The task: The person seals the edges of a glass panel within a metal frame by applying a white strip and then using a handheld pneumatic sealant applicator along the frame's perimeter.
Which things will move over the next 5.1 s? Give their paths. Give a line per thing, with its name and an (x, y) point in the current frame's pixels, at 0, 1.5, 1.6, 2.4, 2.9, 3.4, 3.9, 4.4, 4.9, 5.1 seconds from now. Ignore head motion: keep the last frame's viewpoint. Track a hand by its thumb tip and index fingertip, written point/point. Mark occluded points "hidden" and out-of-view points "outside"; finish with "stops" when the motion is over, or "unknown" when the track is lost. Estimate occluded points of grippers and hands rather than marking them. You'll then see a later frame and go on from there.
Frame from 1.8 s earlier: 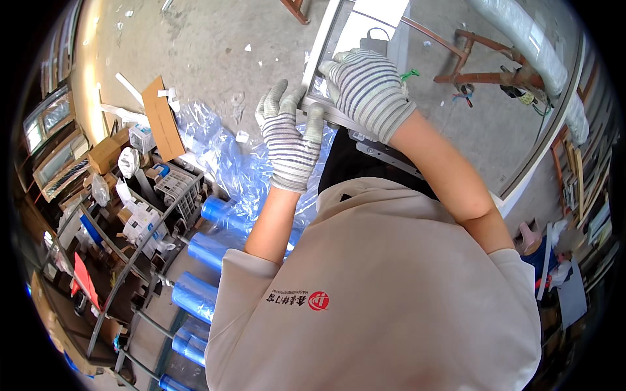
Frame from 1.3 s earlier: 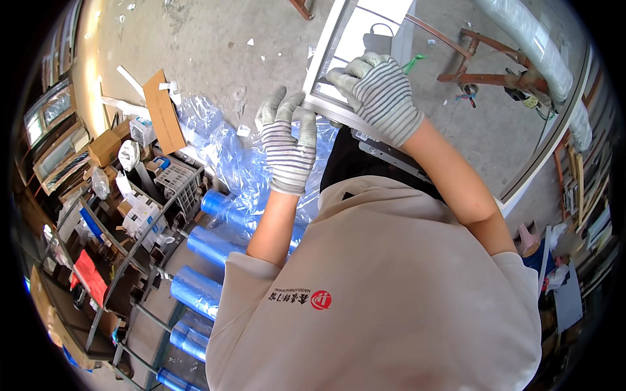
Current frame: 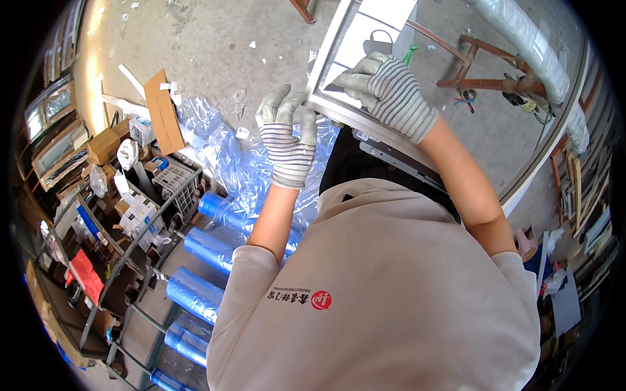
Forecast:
utility knife with green cord: (350, 84) (350, 87) (354, 89) (367, 99) (354, 94) (342, 90) (345, 87) (349, 81) (347, 80) (348, 70)
left hand: (311, 112)/(306, 93) (316, 128)/(309, 105) (315, 124)/(313, 99) (314, 119)/(314, 104) (299, 131)/(295, 120) (310, 129)/(305, 116) (311, 126)/(306, 113) (315, 117)/(299, 102) stops
right hand: (351, 94)/(341, 80) (347, 94)/(340, 86) (352, 97)/(346, 89) (365, 107)/(355, 97) (349, 105)/(339, 93) (342, 104)/(334, 95) (337, 95)/(333, 85) (337, 78)/(335, 75) (335, 81)/(333, 77) (337, 77)/(334, 68)

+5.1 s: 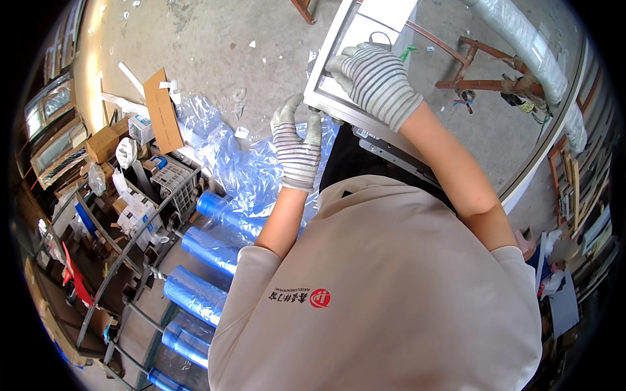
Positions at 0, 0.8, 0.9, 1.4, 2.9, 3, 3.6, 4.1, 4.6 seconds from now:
utility knife with green cord: (349, 69) (352, 76) (348, 82) (347, 85) (348, 84) (350, 82) (348, 83) (372, 76) (352, 73)
left hand: (316, 117)/(301, 98) (317, 118)/(302, 99) (317, 118)/(302, 99) (316, 119)/(302, 98) (329, 120)/(312, 92) (329, 120)/(312, 92) (329, 118)/(308, 93) (359, 106)/(324, 83) (321, 114)/(302, 100)
right hand: (338, 76)/(336, 67) (341, 73)/(343, 71) (338, 77)/(340, 74) (333, 86)/(332, 76) (342, 92)/(336, 78) (343, 90)/(338, 75) (340, 85)/(334, 75) (365, 80)/(361, 67) (339, 78)/(340, 67)

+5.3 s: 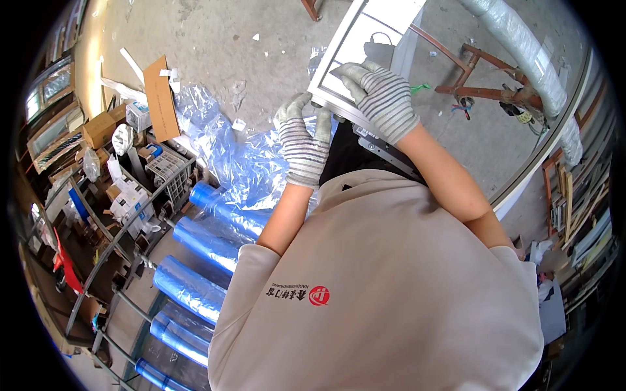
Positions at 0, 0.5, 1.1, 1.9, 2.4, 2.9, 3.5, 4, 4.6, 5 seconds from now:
right hand: (344, 84)/(341, 72) (342, 81)/(340, 73) (342, 99)/(337, 81) (339, 91)/(336, 81) (335, 76)/(334, 72) (337, 81)/(346, 75) (345, 84)/(344, 73) (347, 86)/(344, 74) (344, 81)/(341, 76) (335, 85)/(335, 81)

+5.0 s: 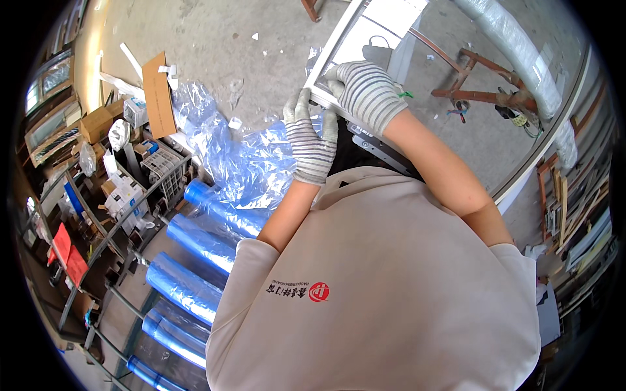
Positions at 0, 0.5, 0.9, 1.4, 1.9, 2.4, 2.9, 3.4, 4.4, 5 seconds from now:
utility knife with green cord: (346, 80) (349, 78) (346, 76) (345, 79) (343, 76) (345, 77) (348, 76) (347, 79) (343, 74) (350, 67)
left hand: (330, 113)/(311, 89) (329, 114)/(309, 89) (331, 114)/(309, 89) (330, 114)/(309, 89) (329, 114)/(309, 90) (331, 114)/(310, 90) (330, 114)/(311, 90) (317, 105)/(304, 83) (302, 102)/(306, 104) (307, 103)/(310, 97)
right hand: (331, 83)/(331, 80) (337, 83)/(338, 79) (333, 77)/(338, 76) (334, 80)/(338, 80) (334, 78)/(336, 77) (332, 79)/(332, 78) (338, 76)/(343, 73) (343, 87)/(336, 76) (335, 81)/(332, 76) (335, 71)/(340, 66)

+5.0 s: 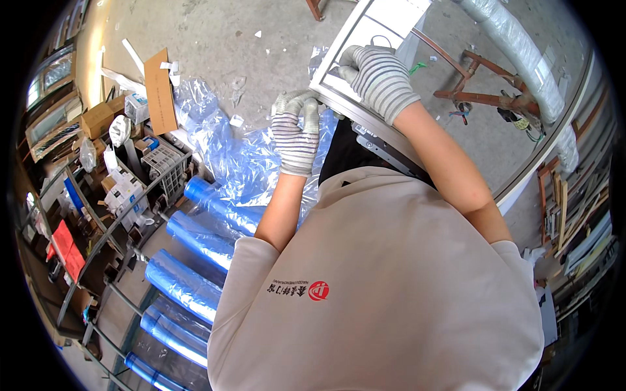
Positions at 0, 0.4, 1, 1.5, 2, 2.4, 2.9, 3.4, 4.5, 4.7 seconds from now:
utility knife with green cord: (355, 66) (354, 70) (349, 72) (346, 71) (373, 67) (374, 74) (353, 70) (353, 67) (358, 91) (362, 71)
left hand: (312, 102)/(315, 96) (313, 103)/(315, 97) (312, 104)/(314, 98) (316, 105)/(316, 99) (342, 98)/(332, 72) (333, 91)/(312, 81) (323, 106)/(306, 91) (321, 109)/(311, 89) (305, 109)/(295, 112) (270, 102)/(268, 100)
right hand: (340, 71)/(345, 66) (339, 73)/(345, 68) (335, 73)/(341, 68) (334, 73)/(341, 67) (363, 65)/(367, 61) (365, 76)/(364, 66) (340, 74)/(336, 70) (351, 75)/(340, 63) (356, 98)/(353, 88) (354, 81)/(352, 70)

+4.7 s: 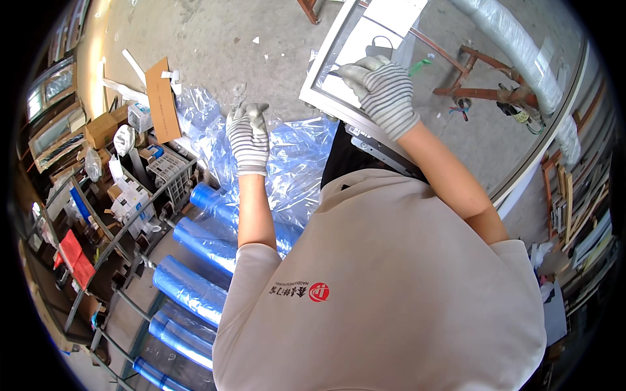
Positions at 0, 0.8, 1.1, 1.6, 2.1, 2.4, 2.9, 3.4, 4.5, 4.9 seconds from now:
metal-framed glass panel: (459, 74) (457, 74) (452, 70) (442, 63) (441, 62) (441, 60) (442, 60) stops
utility knife with green cord: (354, 72) (374, 80) (368, 94) (340, 96) (339, 97) (338, 96) (336, 94) (341, 94) (345, 81) (344, 84)
left hand: (267, 108)/(265, 106) (335, 110)/(346, 100) (261, 95)/(248, 84) (320, 105)/(313, 101) stops
right hand: (347, 83)/(344, 72) (361, 81)/(362, 78) (363, 99)/(365, 95) (337, 107)/(339, 95) (335, 109)/(339, 104) (336, 114)/(332, 102) (336, 108)/(339, 100) (342, 96)/(341, 90) (341, 88)/(333, 79) (343, 90)/(331, 84)

